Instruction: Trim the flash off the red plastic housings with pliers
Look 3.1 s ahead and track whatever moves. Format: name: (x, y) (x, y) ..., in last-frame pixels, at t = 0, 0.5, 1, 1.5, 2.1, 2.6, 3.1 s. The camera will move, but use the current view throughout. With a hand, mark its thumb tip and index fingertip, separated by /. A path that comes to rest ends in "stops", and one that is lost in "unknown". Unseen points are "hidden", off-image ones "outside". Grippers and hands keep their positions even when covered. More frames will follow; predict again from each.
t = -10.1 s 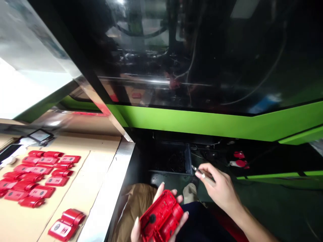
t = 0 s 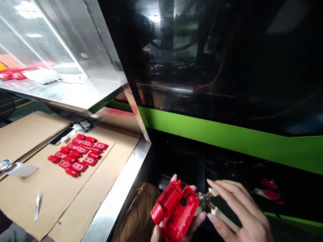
red plastic housing: (175, 210) (174, 205) (174, 209) (176, 212) (179, 219) (184, 225) (181, 213)
cream-handled cutting pliers: (211, 203) (209, 202) (186, 218) (183, 225) (187, 232) (189, 234) (212, 229)
left hand: (71, 197)/(114, 162) (144, 202)/(175, 178) (153, 189)/(182, 179) (158, 192)/(185, 185) (163, 194)/(193, 193) (169, 195)/(200, 205) (154, 200)/(181, 185)
right hand: (212, 211)/(211, 183) (211, 210)/(209, 182) (189, 222)/(184, 200) (185, 226)/(179, 208) (186, 234)/(181, 213) (190, 231)/(185, 225) outside/(202, 213)

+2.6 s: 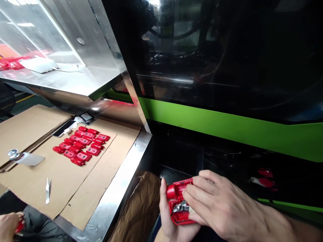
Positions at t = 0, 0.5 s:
red plastic housing: (182, 201) (180, 192)
cream-handled cutting pliers: (187, 207) (208, 202)
left hand: (168, 178)/(197, 183) (154, 182)/(180, 169)
right hand: (187, 204)/(183, 201) (199, 223)/(199, 191)

